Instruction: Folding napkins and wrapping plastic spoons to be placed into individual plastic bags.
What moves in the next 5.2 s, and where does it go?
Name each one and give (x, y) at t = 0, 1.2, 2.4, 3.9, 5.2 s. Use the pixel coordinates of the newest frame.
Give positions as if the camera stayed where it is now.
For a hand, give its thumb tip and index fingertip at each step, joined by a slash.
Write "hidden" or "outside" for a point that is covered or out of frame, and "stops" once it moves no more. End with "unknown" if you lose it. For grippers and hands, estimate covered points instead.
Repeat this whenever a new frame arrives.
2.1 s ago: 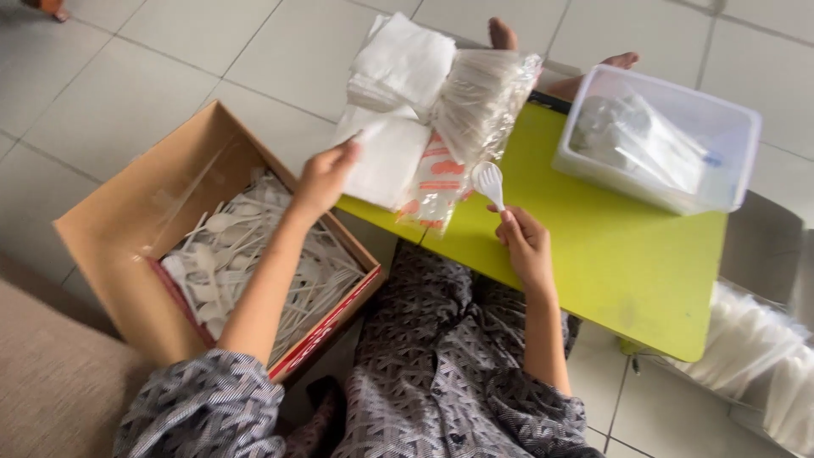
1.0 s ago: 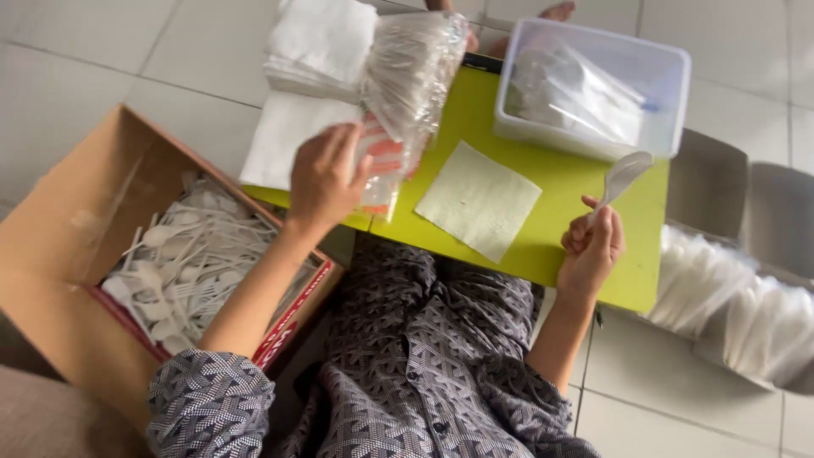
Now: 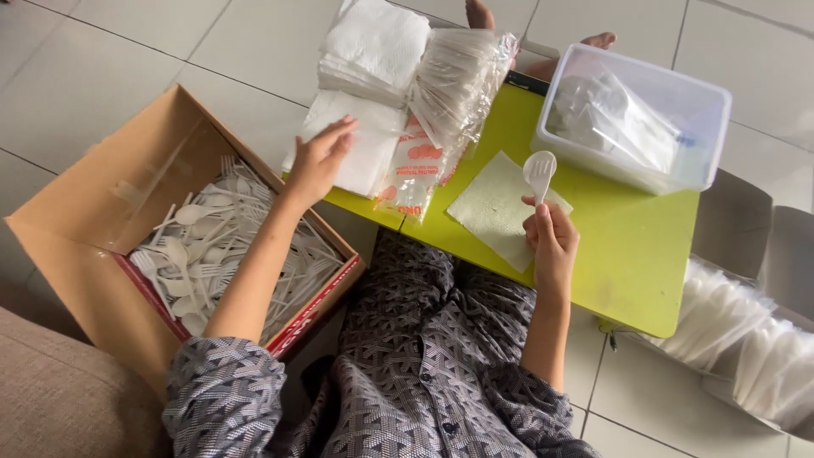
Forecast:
white plastic spoon and fork pair: (539, 191) (661, 203) (620, 219) (646, 200) (646, 200)
white paper napkin: (354, 142) (557, 231) (515, 219) (513, 247) (511, 206)
left hand: (356, 132)/(361, 118) (536, 228)/(515, 175) (480, 205)/(498, 192) (502, 181)/(498, 181) (508, 168)/(511, 161)
right hand: (542, 205)/(526, 199) (560, 232)/(568, 223) (590, 233)/(600, 245) (526, 223)/(532, 212) (543, 215)/(550, 180)

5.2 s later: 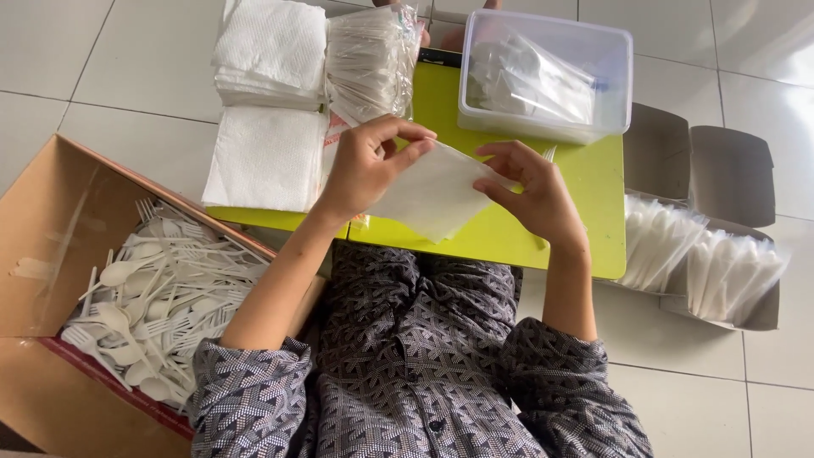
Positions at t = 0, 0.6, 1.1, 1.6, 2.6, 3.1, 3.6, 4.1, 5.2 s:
white plastic spoon and fork pair: (547, 156) (547, 156) (547, 156) (547, 156) (462, 236) (442, 246) (458, 248) (442, 225) (441, 227)
white paper napkin: (435, 191) (462, 183) (451, 204) (447, 194) stops
left hand: (429, 148)/(432, 140) (432, 149)/(438, 139) (443, 145)/(458, 136) (428, 219)/(427, 215) (439, 223)/(444, 200) (428, 212)/(430, 199) (389, 194)/(401, 153) (414, 192)/(425, 171) (404, 193)/(419, 211)
right hand: (478, 187)/(477, 151) (500, 189)/(498, 164) (481, 190)/(479, 167) (496, 186)/(509, 148) (469, 259)/(468, 245) (452, 255)/(459, 252) (470, 253)/(474, 246) (465, 238)/(467, 234) (475, 239)/(459, 218)

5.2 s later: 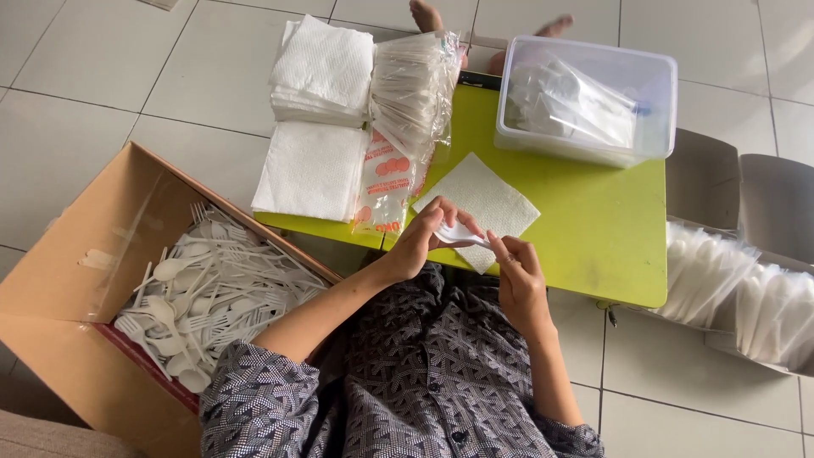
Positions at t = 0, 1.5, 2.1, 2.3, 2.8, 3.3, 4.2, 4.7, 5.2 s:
white plastic spoon and fork pair: (471, 238) (483, 251) (481, 242) (474, 242) (477, 240) (484, 237) (476, 239) (468, 236) (470, 237)
white paper napkin: (481, 206) (481, 206) (481, 206) (481, 206) (481, 206) (481, 206) (481, 206) (463, 213) (464, 211)
left hand: (435, 208)/(448, 225) (474, 252)/(469, 250) (459, 244)/(463, 244) (450, 239)/(455, 240) (450, 238)/(454, 241) (455, 235)/(460, 237) (452, 236)/(454, 237) (450, 236)/(454, 237) (447, 240)/(461, 234)
right hand: (503, 255)/(488, 233) (494, 255)/(490, 251) (506, 246)/(503, 243) (496, 246)/(496, 245) (508, 240)/(503, 238) (530, 243)/(509, 235) (494, 262)/(501, 243) (472, 282)/(473, 242) (490, 259)/(487, 246)

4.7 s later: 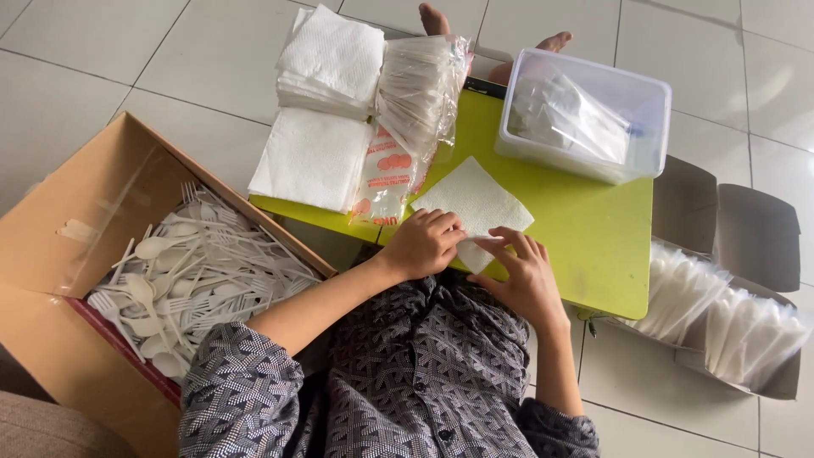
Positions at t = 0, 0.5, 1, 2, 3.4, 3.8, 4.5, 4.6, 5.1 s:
left hand: (453, 234)/(456, 236) (449, 238)/(463, 234) (444, 239)/(481, 218) (442, 242)/(460, 237) (444, 239)/(454, 223) (442, 222)/(449, 208) (421, 214)/(433, 205) (422, 215)/(433, 204) (424, 212)/(426, 212)
right hand: (471, 281)/(476, 241) (491, 260)/(489, 247) (492, 228)/(488, 212) (485, 244)/(481, 237) (504, 241)/(501, 235) (508, 242)/(503, 231) (512, 237)/(508, 226) stops

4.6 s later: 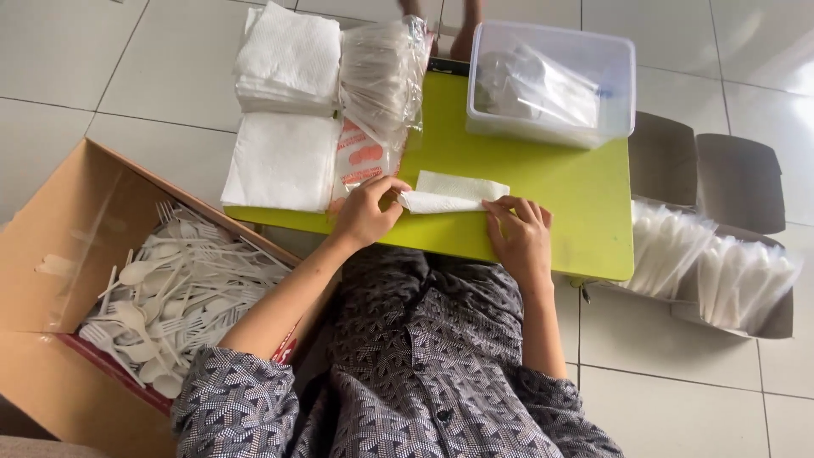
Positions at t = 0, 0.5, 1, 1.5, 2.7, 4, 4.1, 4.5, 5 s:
white paper napkin: (452, 195) (452, 201) (452, 194) (450, 194) (448, 198) (447, 194) (446, 196) (437, 203) (423, 217)
left hand: (398, 204)/(408, 192) (399, 200)/(401, 200) (400, 201)/(414, 186) (406, 198)/(415, 184) (411, 198)/(416, 181) (402, 199)/(402, 189) (399, 196)/(398, 193) (392, 191)/(385, 208) (387, 180)/(374, 216)
right hand: (490, 216)/(484, 205) (492, 216)/(488, 205) (493, 217)/(491, 199) (493, 214)/(490, 199) (489, 205)/(490, 200) (497, 205)/(491, 203) (496, 207)/(490, 204) (490, 222)/(483, 215) (476, 236)/(473, 222)

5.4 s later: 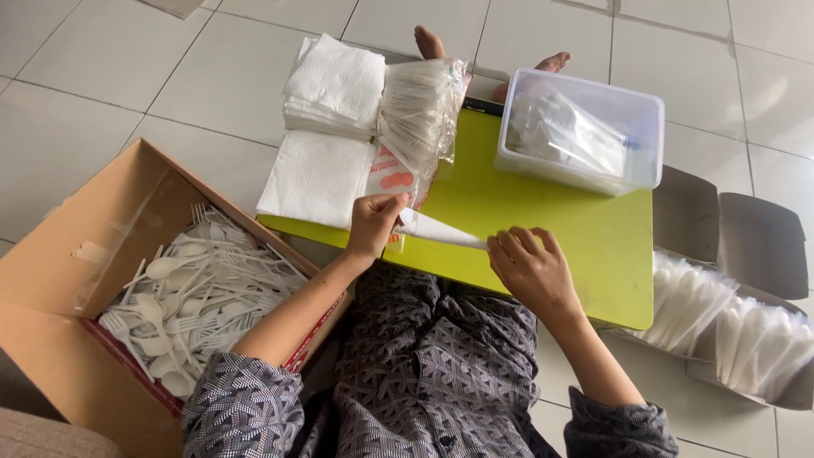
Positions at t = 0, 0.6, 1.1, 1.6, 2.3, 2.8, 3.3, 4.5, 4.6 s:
white plastic spoon and fork pair: (448, 211) (460, 166) (465, 166) (501, 167) (576, 212) (555, 218) (538, 231) (498, 238) (501, 244)
white paper napkin: (443, 233) (461, 173) (465, 172) (500, 175) (570, 218) (550, 229) (532, 240) (495, 242) (497, 248)
small clear plastic bag: hidden hidden hidden (429, 274) (452, 271) (446, 274) (428, 303) (444, 314) (446, 328)
left hand: (408, 197)/(400, 228) (360, 266)/(368, 259) (384, 268)/(383, 226) (413, 282)/(421, 282) (442, 285)/(451, 250) (442, 272)/(448, 238) (445, 288)/(448, 249) (448, 289)/(445, 283) (451, 304)/(448, 296)
right hand: (491, 248)/(493, 243) (443, 234)/(443, 226) (446, 235)/(448, 229) (465, 231)/(465, 221) (486, 264)/(487, 255) (467, 275)/(471, 262) (458, 289)/(457, 278) (521, 231)/(532, 198) (525, 236)/(528, 209)

